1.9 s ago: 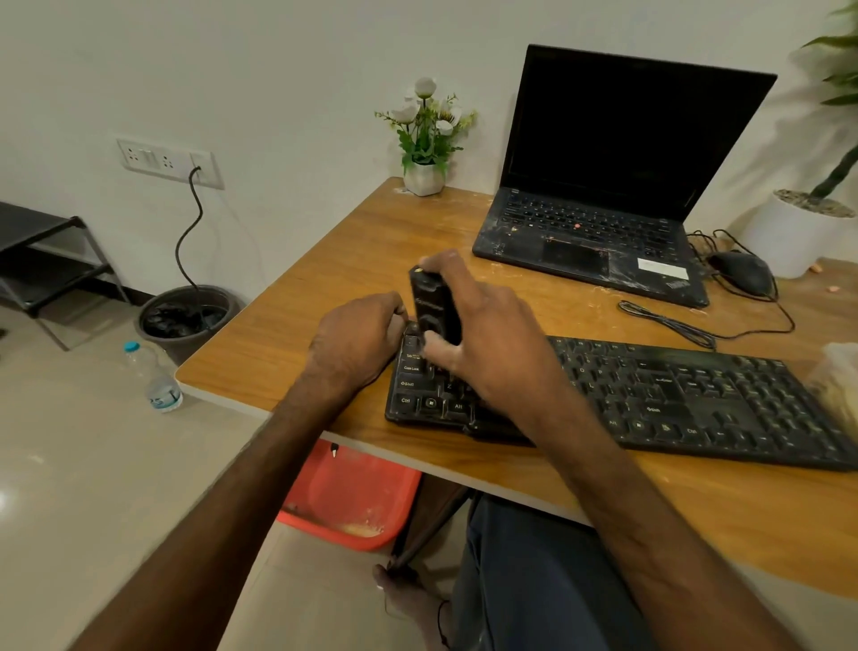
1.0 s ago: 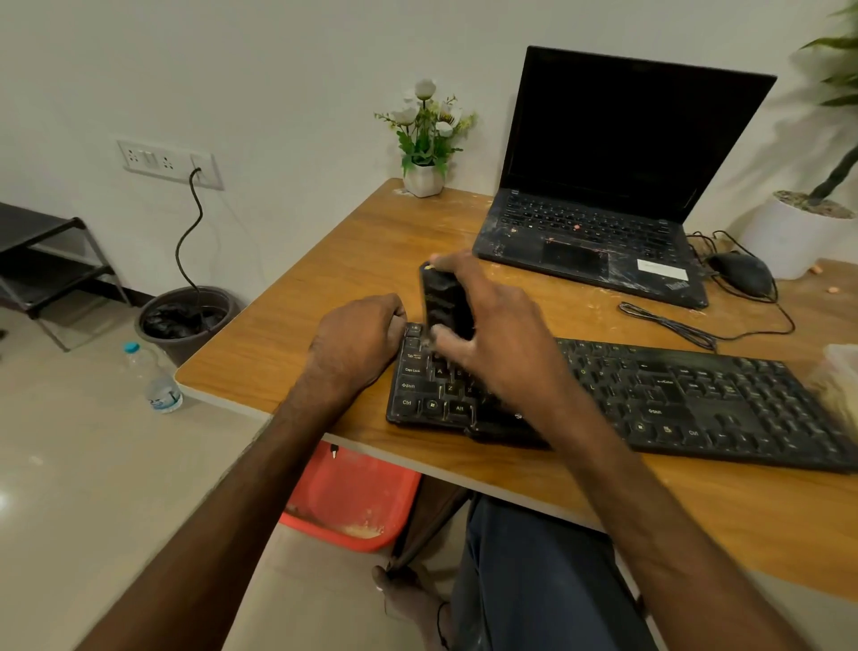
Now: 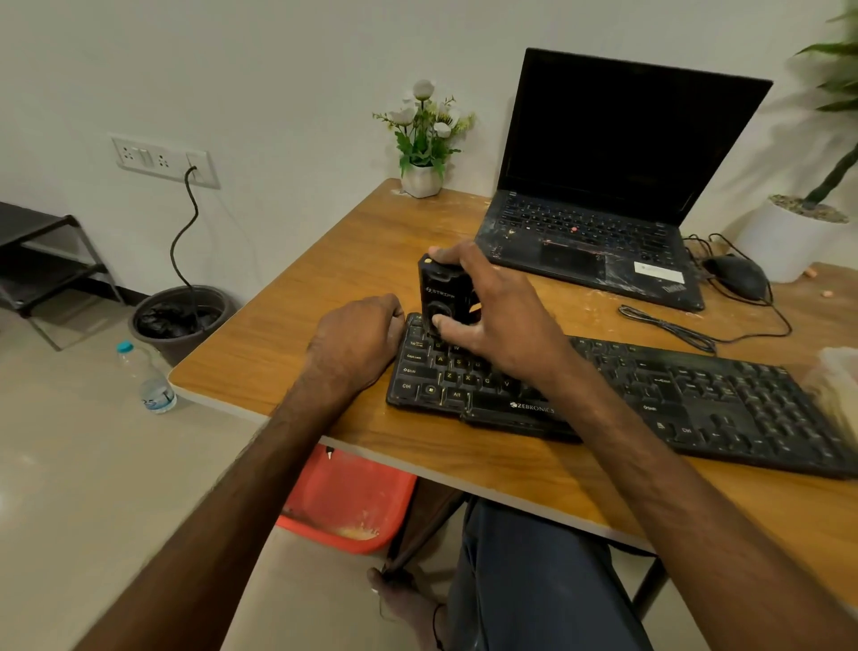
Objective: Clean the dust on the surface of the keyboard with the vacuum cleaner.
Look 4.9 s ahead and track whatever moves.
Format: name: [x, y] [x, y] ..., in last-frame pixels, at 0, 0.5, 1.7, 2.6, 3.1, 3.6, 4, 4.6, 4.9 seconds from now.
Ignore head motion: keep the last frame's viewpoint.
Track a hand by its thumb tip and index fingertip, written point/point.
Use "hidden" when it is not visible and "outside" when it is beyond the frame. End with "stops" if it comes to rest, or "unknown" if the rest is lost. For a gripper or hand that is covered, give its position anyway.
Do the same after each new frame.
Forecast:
black handheld cleaning brush: [445, 293] [451, 282] [423, 275] [445, 292] [472, 281] [528, 305] [609, 357] [663, 374] [606, 355]
left hand: [401, 305]/[397, 313] [404, 308]/[407, 309] [406, 315]/[414, 311] [410, 312]/[419, 304] [410, 313]/[418, 299] stops
right hand: [433, 320]/[437, 254] [436, 305]/[446, 242] [415, 296]/[410, 234] [433, 317]/[433, 252] [457, 302]/[467, 240] [507, 324]/[530, 261] [587, 380]/[625, 314] [636, 392]/[680, 328] [586, 367]/[625, 310]

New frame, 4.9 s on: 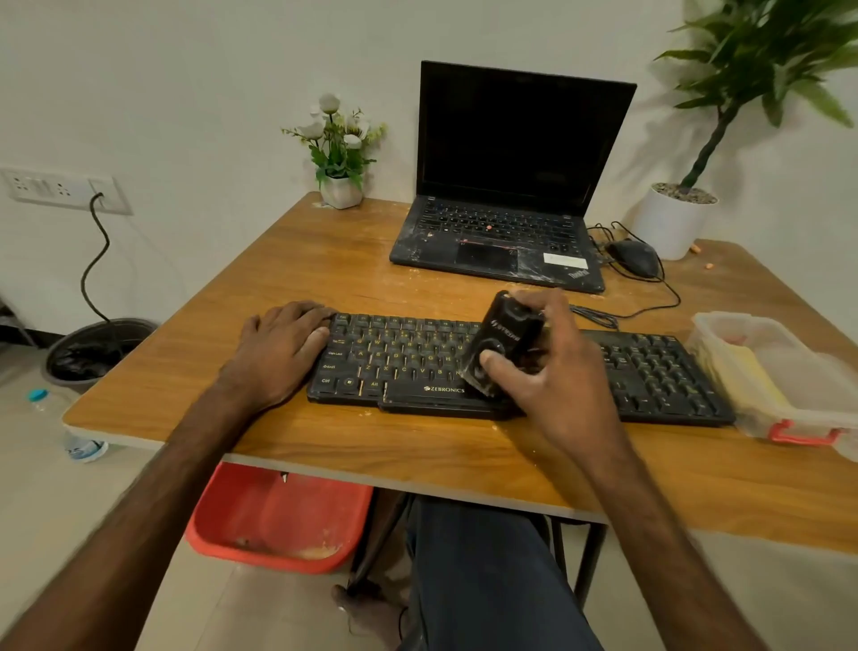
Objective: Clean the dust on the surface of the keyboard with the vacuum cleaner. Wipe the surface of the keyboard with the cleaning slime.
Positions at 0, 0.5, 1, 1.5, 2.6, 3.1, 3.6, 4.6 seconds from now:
black handheld cleaning brush: [501, 341] [607, 318] [637, 319] [606, 337] [636, 378] [816, 477] outside [845, 479]
left hand: [324, 324]/[331, 308] [325, 325]/[340, 303] [322, 317]/[328, 298] [320, 313]/[323, 297] [589, 394]/[572, 321] [762, 502]/[746, 408] [838, 504]/[807, 412] [783, 459]/[767, 390]
right hand: [486, 355]/[512, 298] [593, 319]/[643, 283] [621, 309]/[656, 293] [595, 339]/[633, 306] [614, 373]/[660, 347] [811, 469]/[834, 455] outside [822, 342]/[812, 337]

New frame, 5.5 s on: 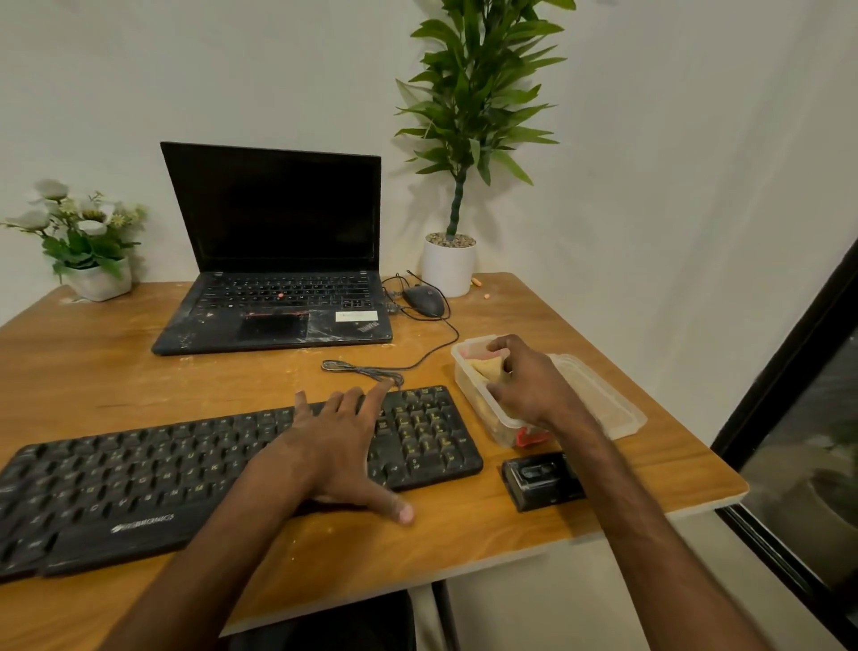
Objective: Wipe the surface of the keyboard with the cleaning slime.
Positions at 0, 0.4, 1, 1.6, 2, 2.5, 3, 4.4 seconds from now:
yellow cleaning slime sheet: [488, 364] [503, 329] [357, 409] [366, 412] [385, 405] [404, 402] [380, 381] [354, 413]
black Zebronics keyboard: [244, 468] [197, 496] [194, 498] [190, 501] [190, 501] [189, 503] stops
left hand: [412, 515]/[389, 374] [396, 529]/[335, 383] [358, 551]/[312, 386] [360, 559]/[320, 376] [347, 558]/[306, 399] [386, 536]/[339, 403] [389, 536]/[337, 416] [384, 543]/[335, 410]
right hand: [481, 385]/[486, 347] [528, 296]/[533, 293] [372, 411]/[344, 393] [373, 421]/[360, 404] [406, 407]/[385, 395] [420, 401]/[398, 378] [392, 383]/[370, 362] [392, 425]/[354, 405]

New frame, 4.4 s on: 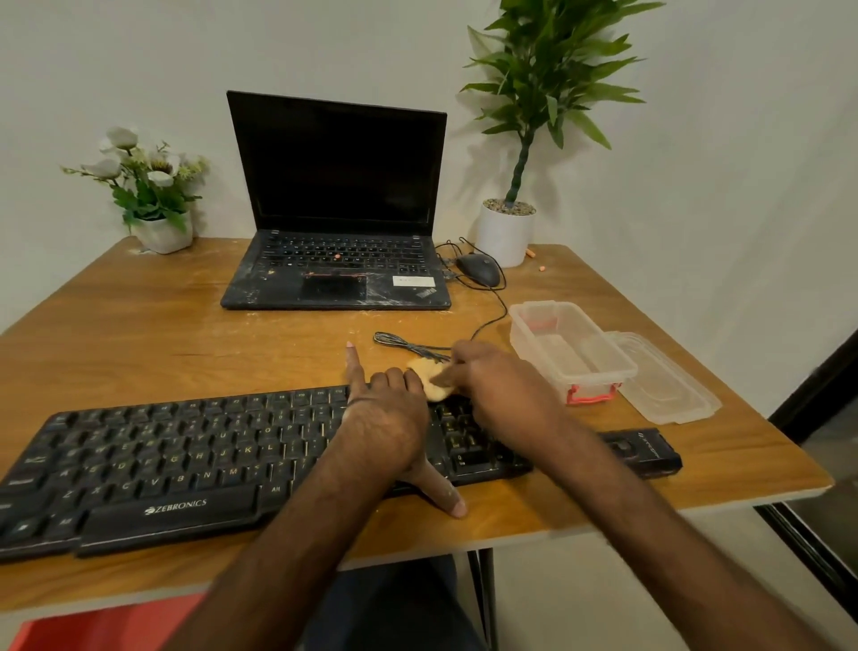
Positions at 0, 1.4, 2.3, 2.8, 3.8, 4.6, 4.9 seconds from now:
yellow cleaning slime sheet: [430, 377] [472, 375] [420, 378] [433, 373] [484, 382] [498, 390] [507, 411]
left hand: [460, 504]/[404, 373] [452, 501]/[400, 370] [448, 504]/[396, 372] [448, 505]/[397, 373] [459, 499]/[400, 368] [486, 479]/[413, 363] [483, 484]/[415, 364]
right hand: [465, 391]/[427, 369] [500, 393]/[471, 357] [439, 394]/[415, 365] [453, 380]/[425, 354] [492, 386]/[485, 373] [496, 379]/[504, 367] [508, 414]/[515, 404]

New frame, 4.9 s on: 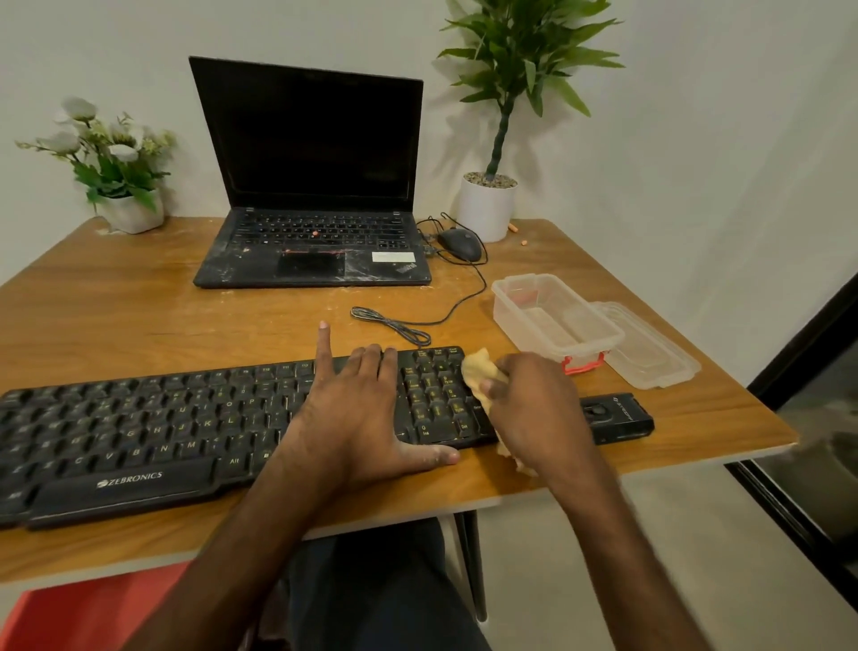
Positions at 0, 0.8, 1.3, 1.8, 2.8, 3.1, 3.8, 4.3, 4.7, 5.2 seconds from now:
yellow cleaning slime sheet: [484, 380] [462, 339] [451, 366] [480, 413] [434, 342] [438, 366] [426, 356] [444, 340] [438, 396] [432, 344]
right hand: [484, 382]/[492, 374] [459, 333]/[469, 318] [475, 370]/[458, 345] [497, 442]/[474, 391] [447, 345]/[443, 326] [459, 399]/[439, 378] [449, 383]/[423, 352] [472, 344]/[462, 311] [454, 442]/[432, 417] [428, 365]/[411, 340]

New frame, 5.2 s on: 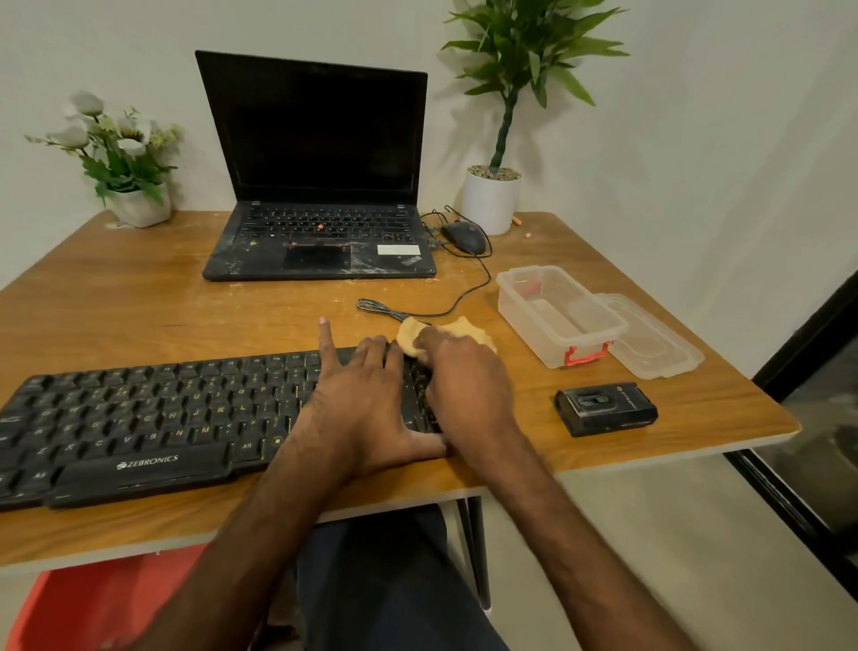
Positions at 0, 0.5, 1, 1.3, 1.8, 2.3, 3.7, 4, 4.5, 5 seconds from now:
yellow cleaning slime sheet: [440, 334] [427, 339] [413, 335] [407, 339] [425, 342] [446, 382] [468, 407] [417, 339] [444, 383] [454, 330]
left hand: [462, 432]/[399, 336] [431, 456]/[378, 340] [437, 454]/[379, 338] [436, 454]/[376, 339] [433, 456]/[376, 339] [433, 455]/[375, 339] [436, 457]/[372, 338] [441, 455]/[374, 337] [435, 459]/[374, 337] [434, 459]/[373, 338]
right hand: [436, 356]/[419, 331] [421, 365]/[395, 336] [447, 348]/[413, 314] [437, 361]/[396, 335] [469, 359]/[427, 335] [469, 440]/[417, 391] [489, 493]/[455, 415] [450, 345]/[415, 311] [458, 434]/[428, 387] [487, 349]/[450, 307]

